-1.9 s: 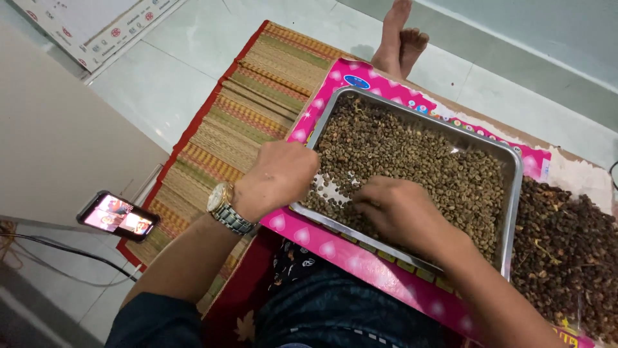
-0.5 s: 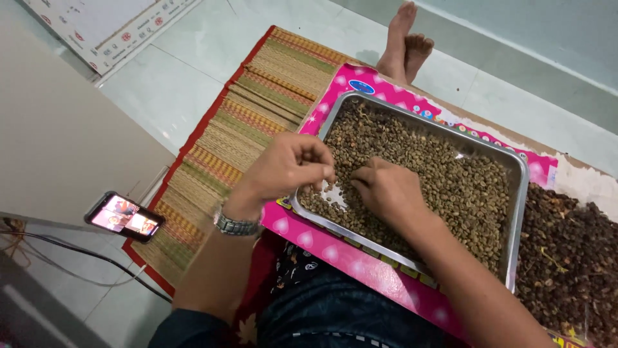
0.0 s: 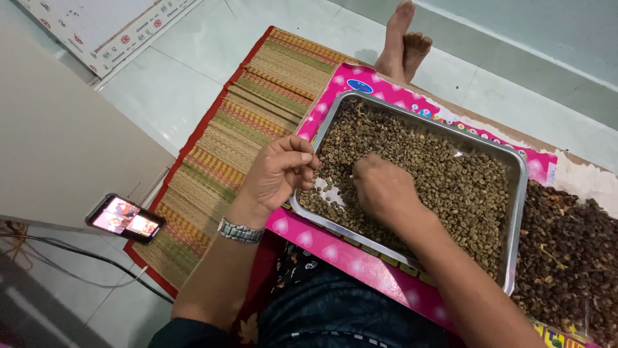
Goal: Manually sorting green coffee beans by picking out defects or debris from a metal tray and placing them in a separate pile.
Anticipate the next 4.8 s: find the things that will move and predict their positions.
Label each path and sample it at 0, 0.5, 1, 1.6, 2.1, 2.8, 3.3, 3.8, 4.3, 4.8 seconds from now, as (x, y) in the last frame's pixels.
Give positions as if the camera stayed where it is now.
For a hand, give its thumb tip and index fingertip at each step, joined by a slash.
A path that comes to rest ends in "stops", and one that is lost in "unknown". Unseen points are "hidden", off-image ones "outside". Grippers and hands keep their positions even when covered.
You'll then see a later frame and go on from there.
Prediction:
small bunch of dark defective coffee beans: (303, 169) (405, 183) hidden hidden hidden hidden hidden hidden hidden hidden
small bunch of dark defective coffee beans: hidden hidden hidden hidden (342, 159) (334, 178) (332, 179) (331, 181) (329, 183) (332, 177)
left hand: (307, 154)/(309, 148) (414, 186)/(430, 185) (350, 168)/(359, 176) (356, 170)/(357, 174) (354, 170)/(359, 171) (338, 187)/(346, 188) (342, 200)/(343, 200) (343, 194)/(341, 194) (337, 193)/(343, 189) (350, 183)/(354, 178)
right hand: (360, 179)/(365, 179) (412, 168)/(402, 167) (604, 214)/outside (581, 203)/(578, 193) (417, 170)/(414, 163) (384, 184)/(380, 180) (397, 179)/(393, 174) (383, 197)/(381, 188) (364, 210)/(364, 206) (401, 177)/(403, 174)

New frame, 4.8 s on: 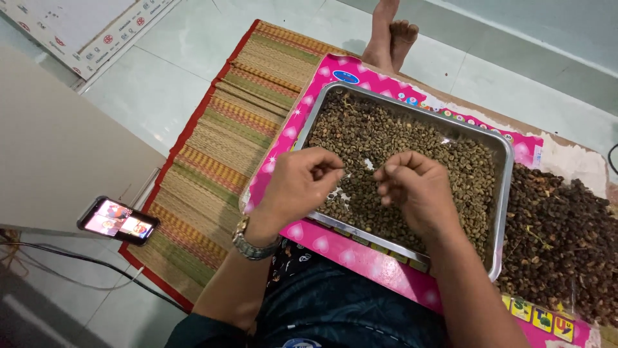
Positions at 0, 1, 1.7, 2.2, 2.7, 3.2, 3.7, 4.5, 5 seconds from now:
left hand: (338, 176)/(342, 171) (323, 185)/(328, 184) (337, 179)/(338, 185) (326, 177)/(340, 173) (328, 179)/(340, 175) (331, 181)/(342, 177) (332, 180)/(342, 178) (337, 183)/(347, 178) (394, 144)/(400, 140)
right hand: (389, 168)/(390, 165) (595, 190)/(576, 209) (545, 193)/(542, 185) (380, 163)/(377, 157) (378, 166)/(378, 160) (376, 166)/(378, 162) (375, 160)/(378, 163) (404, 156)/(407, 153) (427, 137)/(413, 150)

